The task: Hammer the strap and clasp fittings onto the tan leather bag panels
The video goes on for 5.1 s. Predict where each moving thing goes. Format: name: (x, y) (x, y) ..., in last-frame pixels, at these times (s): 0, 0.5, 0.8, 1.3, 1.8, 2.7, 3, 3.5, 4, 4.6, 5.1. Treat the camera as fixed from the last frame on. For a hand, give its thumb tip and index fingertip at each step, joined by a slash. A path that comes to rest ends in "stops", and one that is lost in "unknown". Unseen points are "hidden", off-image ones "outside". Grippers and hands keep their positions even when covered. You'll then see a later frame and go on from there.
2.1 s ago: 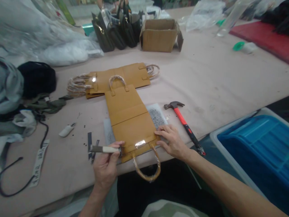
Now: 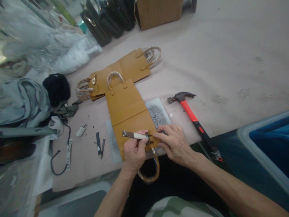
red and black claw hammer: (194, 120) (194, 120) (194, 120) (194, 120) (194, 120) (197, 126) (201, 129) hidden (238, 180) (185, 108) (197, 118)
metal punch with white taped grip: (136, 136) (134, 138) (132, 137) (135, 137) (138, 136) (144, 139) (146, 137) (148, 133) (150, 134) (149, 134) (75, 134)
left hand: (145, 138)/(147, 136) (144, 139)/(145, 136) (142, 139)/(143, 136) (145, 139)/(145, 135) (146, 138)/(147, 136) (149, 141)/(151, 138) (151, 142)/(153, 138) (151, 140)/(154, 139) (151, 140)/(153, 141) (152, 142)/(153, 140) (88, 133)/(93, 135)
right hand: (159, 142)/(154, 138) (153, 131)/(154, 129) (151, 132)/(154, 128) (149, 130)/(154, 126) (152, 126)/(153, 125) (189, 125)/(191, 123) (191, 120)/(195, 126) unknown

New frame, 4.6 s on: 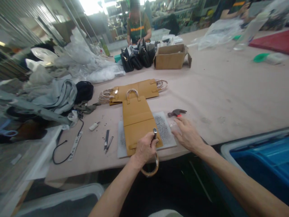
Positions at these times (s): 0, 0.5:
red and black claw hammer: (182, 119) (189, 127)
metal punch with white taped grip: (154, 134) (100, 122)
left hand: (156, 140)/(157, 139) (109, 124)/(110, 128)
right hand: (173, 131)/(171, 122) (158, 145)/(155, 133)

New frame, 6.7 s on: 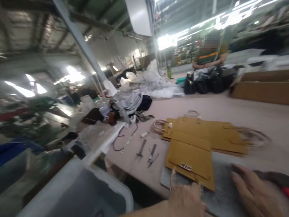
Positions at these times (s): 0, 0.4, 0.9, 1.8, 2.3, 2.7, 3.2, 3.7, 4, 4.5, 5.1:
metal punch with white taped grip: (142, 148) (142, 148) (142, 148) (141, 148) (141, 146) (158, 161) (163, 168) (167, 165) (171, 168) (173, 177) (172, 170)
tan leather bag panel with handles: (191, 145) (200, 152) (201, 155) (199, 154) (200, 156) stops
left hand: (205, 209)/(198, 198) outside outside (144, 151)/(139, 152) (145, 152)/(142, 151) (164, 167)/(163, 163) (169, 175)/(172, 171) (176, 174)/(180, 168) (180, 177)/(184, 171) (182, 182)/(186, 176) (182, 178)/(184, 173)
right hand: (239, 173)/(235, 168) (226, 191)/(224, 179) (211, 199)/(208, 187) (207, 191)/(204, 187) (205, 191)/(202, 185) (205, 191)/(202, 184) (206, 191)/(203, 184) (207, 191)/(204, 184) stops

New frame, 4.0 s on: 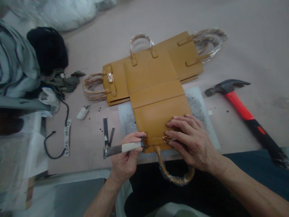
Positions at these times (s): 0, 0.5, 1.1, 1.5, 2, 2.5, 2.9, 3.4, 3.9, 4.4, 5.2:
metal punch with white taped grip: (125, 148) (131, 157) (128, 150) (129, 146) (132, 150) (133, 150) (132, 147) (131, 146) (129, 137) (129, 134) (132, 139)
left hand: (140, 147)/(142, 141) (144, 150)/(146, 144) (143, 148)/(143, 142) (143, 146)/(144, 142) (145, 147)/(146, 144) (146, 147)/(148, 143) (145, 147)/(147, 143) (144, 147)/(146, 144) (142, 143)/(144, 140) (140, 142)/(144, 139) (141, 144)/(144, 142)
right hand: (170, 140)/(166, 135) (171, 140)/(166, 135) (171, 140)/(166, 135) (171, 141)/(166, 136) (171, 141)/(166, 136) (171, 141)/(165, 136) (171, 141)/(166, 136) (170, 141)/(166, 136) (171, 145)/(164, 137) (158, 157)/(149, 151) (159, 158)/(149, 151)

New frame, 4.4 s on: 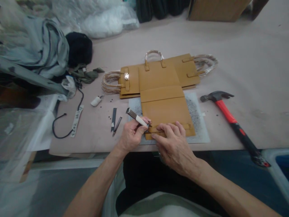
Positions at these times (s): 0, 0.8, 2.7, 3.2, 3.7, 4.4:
red and black claw hammer: (232, 121) (232, 121) hidden hidden (246, 156) (232, 124)
metal punch with white taped grip: (138, 119) (140, 123) (152, 126) (150, 126) (152, 126) (148, 129)
left hand: (147, 126)/(150, 124) (147, 128)/(150, 127) (152, 132)/(157, 130) stops

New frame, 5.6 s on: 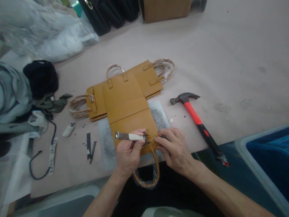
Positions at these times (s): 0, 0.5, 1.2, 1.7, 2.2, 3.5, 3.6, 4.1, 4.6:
metal punch with white taped grip: (131, 137) (133, 136) (133, 135) (137, 133) (139, 133) (140, 134) (140, 134) (141, 133) (146, 138)
left hand: (142, 139)/(144, 135) (144, 138)/(146, 135) (145, 138)/(146, 134) (147, 137)/(149, 134) (148, 137)/(150, 133) (149, 139)/(151, 135) (149, 139)/(151, 134) (148, 139)/(151, 134) (152, 143)/(155, 140)
right hand: (159, 144)/(155, 142) (159, 143)/(153, 139) (164, 134)/(156, 138) (164, 135)/(158, 139) (165, 136)/(157, 139) (171, 152)/(155, 146) (171, 152)/(155, 146) (172, 151)/(154, 146) (173, 158)/(157, 150)

